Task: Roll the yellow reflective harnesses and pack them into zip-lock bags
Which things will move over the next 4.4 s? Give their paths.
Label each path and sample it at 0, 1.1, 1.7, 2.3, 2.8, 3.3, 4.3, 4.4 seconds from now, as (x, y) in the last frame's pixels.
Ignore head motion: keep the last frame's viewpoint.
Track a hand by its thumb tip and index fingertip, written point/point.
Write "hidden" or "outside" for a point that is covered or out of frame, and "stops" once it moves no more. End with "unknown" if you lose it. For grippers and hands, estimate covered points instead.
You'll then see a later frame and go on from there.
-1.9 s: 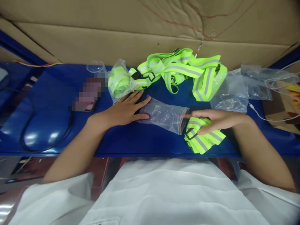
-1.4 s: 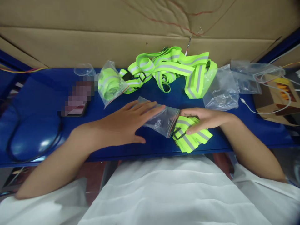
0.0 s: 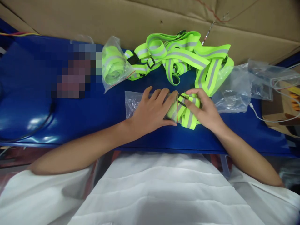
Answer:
clear zip-lock bag: (148, 106) (143, 115) (136, 104) (135, 103) (136, 105) (133, 104) (138, 105) (141, 105)
rolled yellow reflective harness: (185, 110) (175, 118) (175, 114) (173, 118) (172, 114) (171, 114) (134, 105) (134, 106)
left hand: (173, 123)/(175, 92) (171, 129)/(184, 89) (175, 116)/(201, 104) (167, 129)/(182, 97) (171, 124)/(189, 102) (174, 132)/(189, 95) (165, 114)/(184, 99) (167, 116)/(185, 101)
right hand: (186, 101)/(186, 95) (174, 111)/(169, 101) (174, 103)/(176, 99) (173, 117)/(173, 108) (173, 111)/(178, 104) (171, 113)/(179, 105) (161, 126)/(155, 110) (160, 127)/(154, 112)

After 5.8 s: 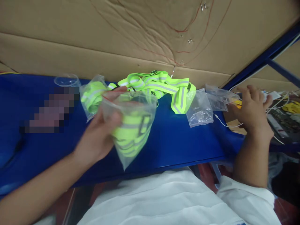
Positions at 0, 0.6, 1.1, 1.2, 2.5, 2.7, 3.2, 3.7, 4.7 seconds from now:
clear zip-lock bag: (130, 128) (131, 113) (148, 132) (148, 134) (150, 137) (151, 136) (151, 137) (154, 141) (158, 147)
rolled yellow reflective harness: (131, 131) (127, 115) (142, 133) (141, 134) (150, 142) (150, 142) (151, 143) (153, 147) (158, 152)
left hand: (127, 116)/(131, 92) (139, 127)/(133, 96) (152, 148)/(149, 118) (148, 149)/(145, 114) (143, 114)/(147, 117) (143, 114)/(146, 118) (143, 115)/(149, 118) (146, 118)/(153, 120) (154, 124)/(160, 125)
right hand: (230, 101)/(237, 88) (185, 101)/(179, 95) (164, 134)/(160, 111) (160, 142)/(158, 112) (165, 119)/(171, 123) (167, 120)/(171, 121) (166, 120)/(170, 122) (164, 122)/(167, 125) (160, 128)/(164, 129)

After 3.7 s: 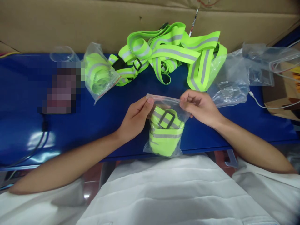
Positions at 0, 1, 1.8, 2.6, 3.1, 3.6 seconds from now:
clear zip-lock bag: (166, 126) (172, 132) (174, 135) (175, 138) (175, 139) (170, 138)
rolled yellow reflective harness: (166, 132) (171, 137) (173, 140) (173, 143) (172, 144) (169, 142)
left hand: (156, 98)/(164, 100) (167, 105)/(173, 106) (172, 109)/(174, 109) (180, 125)/(180, 125) (180, 125)/(179, 127) (174, 122)/(176, 117)
right hand: (178, 103)/(182, 106) (174, 110)/(178, 111) (171, 112)/(177, 113) (171, 115)/(176, 113) (167, 111)/(171, 112) (174, 114)/(176, 112)

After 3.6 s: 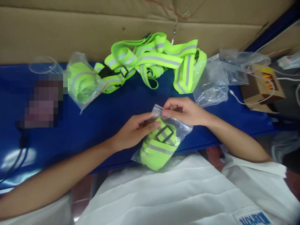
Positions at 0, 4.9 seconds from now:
clear zip-lock bag: (161, 140) (140, 109)
rolled yellow reflective harness: (159, 144) (137, 105)
loose yellow reflective harness: (148, 59) (107, 26)
right hand: (162, 117)/(165, 115) (133, 81)/(147, 71)

